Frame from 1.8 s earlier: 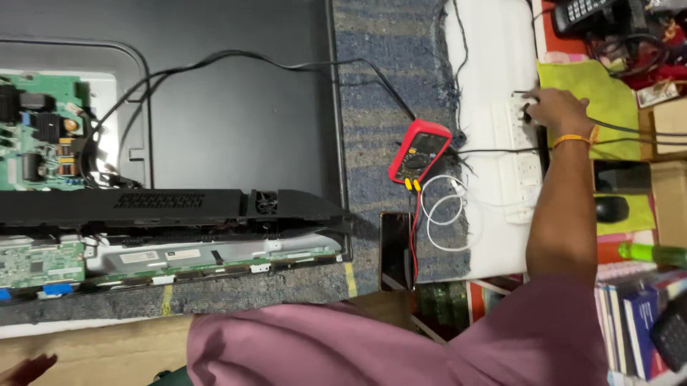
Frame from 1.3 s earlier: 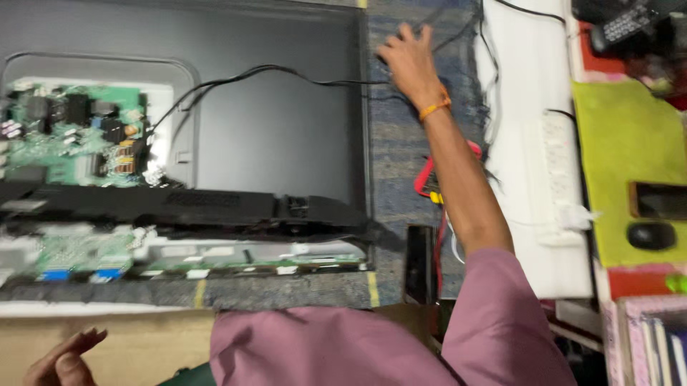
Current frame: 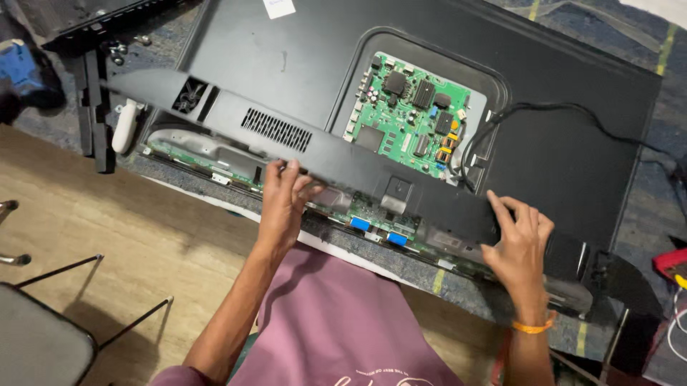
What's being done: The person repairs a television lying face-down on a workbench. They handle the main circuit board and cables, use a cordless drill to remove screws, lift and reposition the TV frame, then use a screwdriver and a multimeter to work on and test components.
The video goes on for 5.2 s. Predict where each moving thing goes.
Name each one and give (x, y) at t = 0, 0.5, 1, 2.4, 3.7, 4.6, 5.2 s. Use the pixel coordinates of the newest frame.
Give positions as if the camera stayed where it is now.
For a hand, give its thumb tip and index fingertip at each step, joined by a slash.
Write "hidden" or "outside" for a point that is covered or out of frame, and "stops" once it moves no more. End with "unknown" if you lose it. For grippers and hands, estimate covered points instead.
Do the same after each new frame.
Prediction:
long black TV speaker cover: (354, 177) (322, 227) (330, 235) (333, 219) stops
left hand: (289, 163)/(293, 163) (238, 216)/(271, 192) (255, 210)/(277, 200) (253, 223)/(242, 210) (351, 206)/(353, 200) (351, 201)/(347, 211) (334, 192)/(335, 202)
right hand: (486, 246)/(491, 195) (450, 294)/(458, 278) (424, 298)/(439, 275) (386, 187)/(387, 180) (356, 203)/(353, 189) (360, 207)/(361, 211) (375, 192)/(376, 200)

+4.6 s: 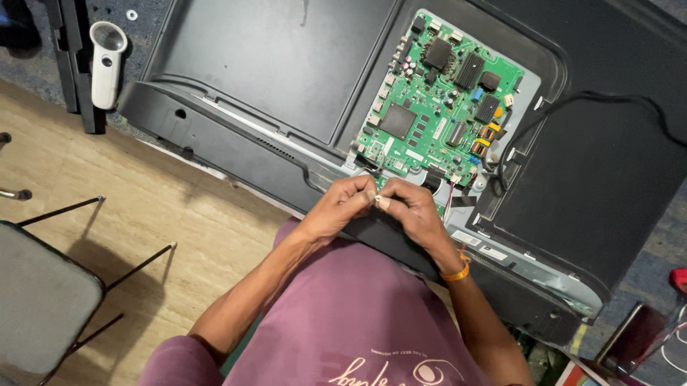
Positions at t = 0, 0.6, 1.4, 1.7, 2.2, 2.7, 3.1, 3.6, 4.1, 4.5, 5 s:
small white scrap of tape: (379, 200) hidden hidden (542, 210) stops
left hand: (373, 195)/(367, 205) (356, 184)/(355, 194) (370, 195)/(366, 190) (357, 171)/(357, 162) (352, 173)/(367, 147) (349, 176)/(365, 151) (354, 173)/(367, 148) (418, 187)/(434, 172) (434, 180)/(433, 166) (434, 170)/(437, 161) (438, 183)/(438, 171)
right hand: (381, 201)/(381, 203) (400, 187)/(400, 195) (548, 210)/(551, 216) (428, 173)/(437, 165) (376, 161)/(381, 155) (375, 162)/(378, 157) (382, 195)/(388, 180) (430, 195)/(441, 188) (432, 200)/(440, 192) (431, 188)/(435, 190) (436, 195)/(439, 192)

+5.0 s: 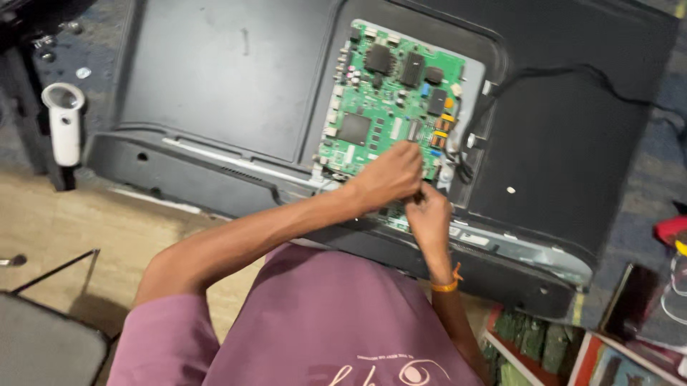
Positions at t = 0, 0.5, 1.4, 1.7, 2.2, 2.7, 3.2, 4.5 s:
long black TV speaker cover: (327, 232) (327, 232) (327, 232) (327, 232) (327, 232) (327, 232) (332, 235) (343, 241)
left hand: (404, 180)/(403, 169) (414, 177)/(406, 169) (403, 179)/(398, 167) (402, 181)/(398, 168) (400, 167)/(406, 156) (317, 144)/(310, 136) (267, 230)/(278, 179) (270, 250)/(276, 205)
right hand: (407, 192)/(410, 189) (414, 189)/(416, 194) (405, 193)/(401, 194) (403, 193)/(399, 194) (406, 180)/(400, 187) (404, 188)/(401, 192) (434, 294)/(460, 239) (410, 189)/(422, 187)

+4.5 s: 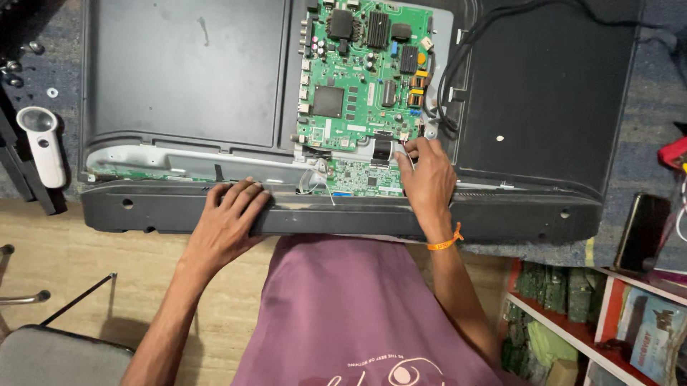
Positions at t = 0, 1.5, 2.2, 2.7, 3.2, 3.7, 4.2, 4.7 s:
long black TV speaker cover: (338, 217) (362, 215) (348, 216) (359, 224) (63, 106) outside outside outside
left hand: (268, 237)/(265, 191) (395, 190)/(388, 168) (324, 237)/(319, 189) (284, 248)/(272, 217) (132, 188)/(37, 168) outside outside (65, 84)/(61, 82)
right hand: (397, 154)/(409, 149) (400, 171)/(407, 169) (433, 241)/(426, 193) (462, 213)/(465, 183) (409, 169)/(413, 151) (294, 164)/(292, 148) (266, 168)/(265, 152) (212, 167)/(211, 149)

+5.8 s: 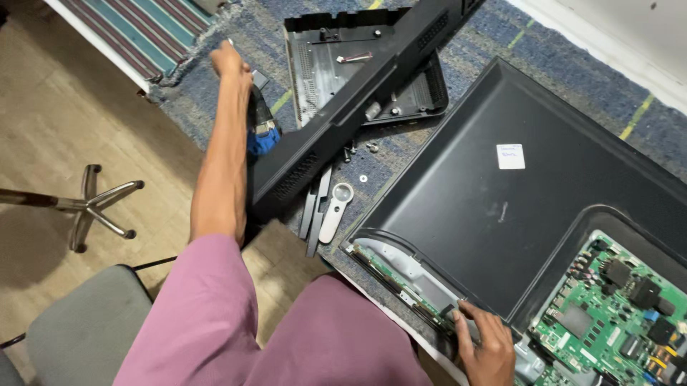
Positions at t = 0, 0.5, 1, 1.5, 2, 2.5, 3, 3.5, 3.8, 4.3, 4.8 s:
blue and black cordless drill: (263, 131) (227, 90) (445, 306) (558, 372) (561, 384) outside outside outside outside outside outside
small metal screw: hidden hidden hidden hidden hidden hidden hidden (555, 299) (552, 307) (517, 327) (484, 330)
left hand: (222, 26)/(231, 43) outside (446, 161)/(459, 192) outside (621, 296)/(628, 313) (593, 321)/(619, 347) (565, 316)/(561, 308) (553, 289)/(556, 301) (550, 296)/(552, 306) (514, 317)/(518, 325) (485, 317)/(479, 331)
right hand: (456, 315)/(462, 302) (407, 294)/(414, 277) (409, 344)/(472, 291) (499, 373)/(504, 319) (524, 370)/(534, 363) outside outside outside outside outside outside

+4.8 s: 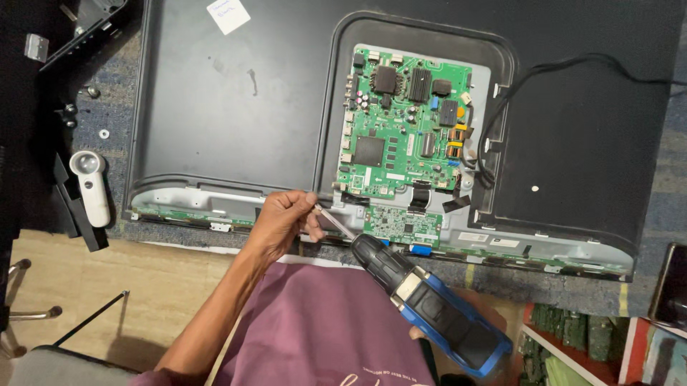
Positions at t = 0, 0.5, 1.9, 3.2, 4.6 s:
blue and black cordless drill: (427, 305) (435, 300) (451, 291) (463, 247) (443, 171)
small metal screw: (317, 206) (319, 203) (339, 179) hidden hidden
left hand: (310, 194)/(314, 209) (306, 193)/(316, 200) (328, 170)/(345, 172) (341, 172)/(346, 145) (343, 173)/(346, 144)
right hand: (434, 319)/(464, 286) (427, 317)/(457, 283) (419, 321)/(455, 278) (444, 283)/(455, 218) (457, 214)/(428, 143)

